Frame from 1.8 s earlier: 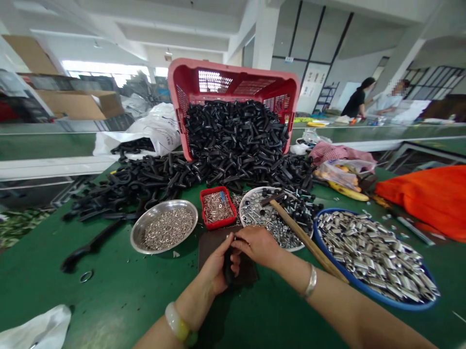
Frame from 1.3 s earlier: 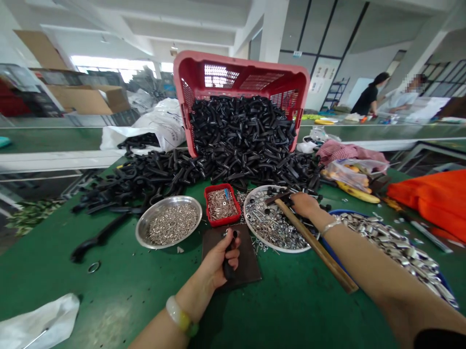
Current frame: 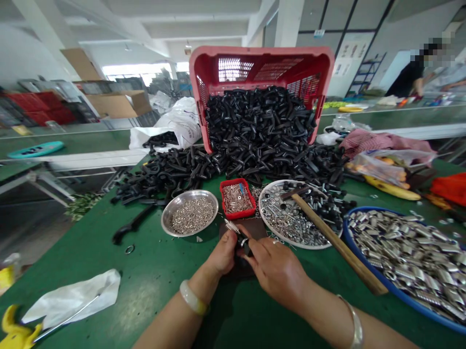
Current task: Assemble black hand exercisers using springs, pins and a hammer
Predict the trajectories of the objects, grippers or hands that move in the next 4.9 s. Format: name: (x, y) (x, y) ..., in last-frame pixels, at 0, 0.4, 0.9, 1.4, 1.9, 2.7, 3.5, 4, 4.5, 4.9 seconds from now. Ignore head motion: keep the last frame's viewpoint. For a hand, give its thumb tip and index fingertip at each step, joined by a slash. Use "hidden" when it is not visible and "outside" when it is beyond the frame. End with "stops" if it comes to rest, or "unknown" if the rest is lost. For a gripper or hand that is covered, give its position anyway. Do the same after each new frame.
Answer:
black plastic exerciser main handle: (241, 246) (240, 235) (241, 241) (244, 242) (246, 258) (251, 259) (238, 245) stops
adjusting screw with black knob: hidden (252, 232) (255, 239) (260, 244) (265, 264) (269, 264) (254, 233) (249, 236) stops
left hand: (233, 230)/(247, 237) (245, 227)/(249, 231) (246, 233)/(246, 242) (246, 243)/(254, 241) (252, 271)/(261, 253) (260, 264)/(262, 256) (246, 228)/(245, 236) stops
right hand: (250, 253)/(247, 244) (256, 231)/(255, 245) (255, 241)/(258, 243) (259, 251)/(257, 246) (262, 271)/(262, 256) (267, 266)/(264, 272) (254, 234)/(256, 241) (251, 230)/(254, 238) (251, 230)/(256, 250) (252, 234)/(256, 245)

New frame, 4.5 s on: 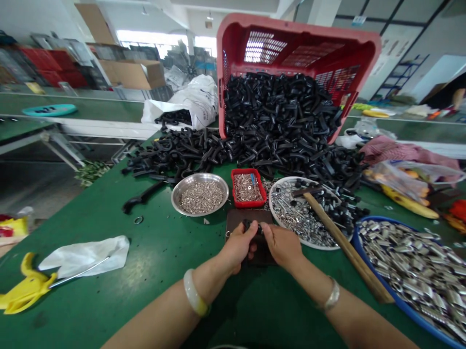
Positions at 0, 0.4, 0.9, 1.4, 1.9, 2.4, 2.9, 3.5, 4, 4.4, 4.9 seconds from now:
black plastic exerciser main handle: (250, 232) (248, 235) (248, 233) (252, 229) (252, 243) (223, 241) (203, 235) (224, 251) (220, 268) (226, 272) (250, 236)
small steel coil spring: (228, 234) hidden hidden hidden hidden hidden hidden (239, 239) (249, 240) (251, 250) (265, 235)
adjusting screw with black knob: (260, 230) (260, 230) (261, 228) (263, 233) (257, 253) (228, 250) (208, 243) (227, 259) (222, 259) (227, 253) (246, 243)
right hand: (263, 221)/(263, 241) (264, 225)/(264, 236) (265, 225)/(264, 239) (268, 226)/(268, 255) (254, 218)/(248, 215) (231, 238)/(218, 225) (214, 233)/(214, 231) (239, 244)/(234, 237) (252, 249)/(242, 249) (260, 254)/(253, 255) (277, 243)/(262, 239)

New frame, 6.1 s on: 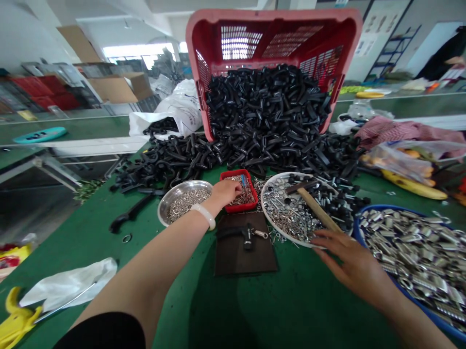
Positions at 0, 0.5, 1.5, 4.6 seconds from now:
black plastic exerciser main handle: (239, 234) (239, 234) (241, 235) (220, 240)
black curved plastic lever handle: (132, 212) (132, 212) (132, 212) (238, 240)
small steel coil spring: (261, 234) (261, 234) (261, 234) (251, 226)
wooden-handled hammer: (331, 226) (335, 231) (342, 234) (340, 223)
left hand: (241, 192)/(240, 192) (246, 214)/(245, 214) (249, 249)/(244, 227) (209, 210)/(227, 228)
right hand: (320, 251)/(312, 241) (343, 250)/(338, 240) (339, 239)/(331, 225) (238, 232)/(241, 234)

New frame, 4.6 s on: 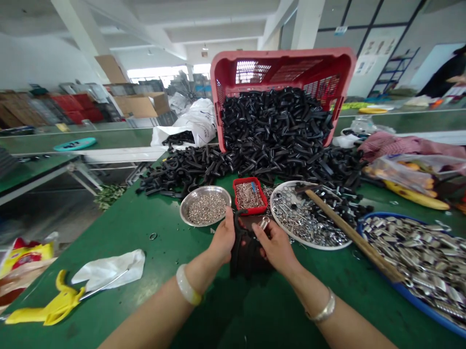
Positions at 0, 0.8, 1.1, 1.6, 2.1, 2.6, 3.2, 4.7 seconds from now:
black plastic exerciser main handle: (237, 236) (259, 224) (263, 212) (261, 217) (258, 229) (255, 231) stops
black curved plastic lever handle: (251, 238) (267, 232) (267, 222) (263, 202) (265, 212) (259, 213) stops
small steel coil spring: (264, 224) (270, 220) (269, 212) (266, 221) (269, 230) stops
left hand: (230, 208)/(243, 225) (258, 205)/(261, 224) (262, 198)/(264, 216) (276, 236)/(255, 203) (264, 253)/(264, 215) (248, 202)/(245, 200) (253, 206)/(252, 207) (260, 226)/(258, 227)
right hand: (254, 226)/(255, 230) (262, 221)/(265, 229) (262, 215)/(266, 220) (263, 207)/(263, 215) (252, 198)/(251, 198) (251, 194)/(251, 195) (275, 224)/(274, 226) (277, 225)/(274, 226)

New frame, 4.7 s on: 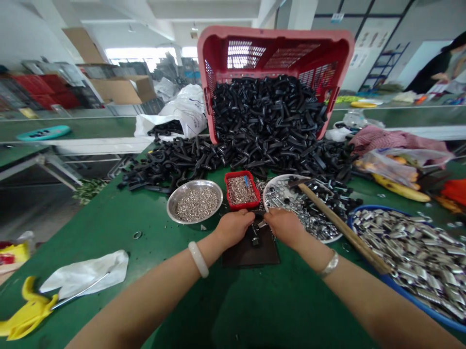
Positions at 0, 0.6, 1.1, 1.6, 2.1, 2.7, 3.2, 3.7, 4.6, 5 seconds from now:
black plastic exerciser main handle: (252, 234) (247, 233) (247, 232) (246, 233) (245, 232) (248, 237) (232, 217) (234, 218) (228, 217) (228, 216)
black curved plastic lever handle: (258, 217) (254, 219) (253, 220) hidden hidden (255, 222) (241, 238) (241, 242) (234, 240) (232, 242)
small steel coil spring: (262, 224) (261, 226) (261, 228) (261, 227) (260, 229) (261, 228) (251, 216) (253, 223) stops
wooden-handled hammer: (336, 221) (336, 221) (332, 218) (297, 247) (296, 243) (357, 235) (351, 231) stops
blue-handled pick tool: (246, 181) (246, 181) (246, 181) (246, 181) (246, 181) (246, 181) (246, 181) (246, 181) (254, 195) (259, 204)
left hand: (252, 223)/(250, 223) (259, 252)/(251, 214) (257, 254)/(250, 215) (256, 253)/(248, 214) (256, 253)/(249, 215) (254, 247)/(250, 222) (246, 213)/(238, 226) (240, 222)/(233, 213) stops
right hand: (270, 221)/(266, 222) (292, 225)/(285, 211) (333, 230)/(331, 223) (330, 280)/(313, 257) (326, 273)/(312, 255) (312, 230)/(303, 217) (258, 218)/(255, 216) (258, 215)/(256, 216) unknown

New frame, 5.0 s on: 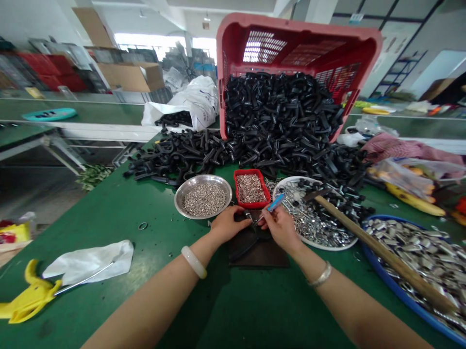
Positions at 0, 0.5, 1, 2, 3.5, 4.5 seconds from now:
black curved plastic lever handle: (250, 243) (249, 243) (248, 243) (249, 245) (240, 253) (250, 244)
blue-handled pick tool: (274, 205) (275, 210) (262, 204) (271, 201) (228, 245) (274, 209)
right hand: (265, 208)/(265, 209) (264, 214)/(267, 213) (257, 212)/(259, 213) (260, 210)/(264, 208) (245, 230)/(237, 226) (261, 214)/(263, 213)

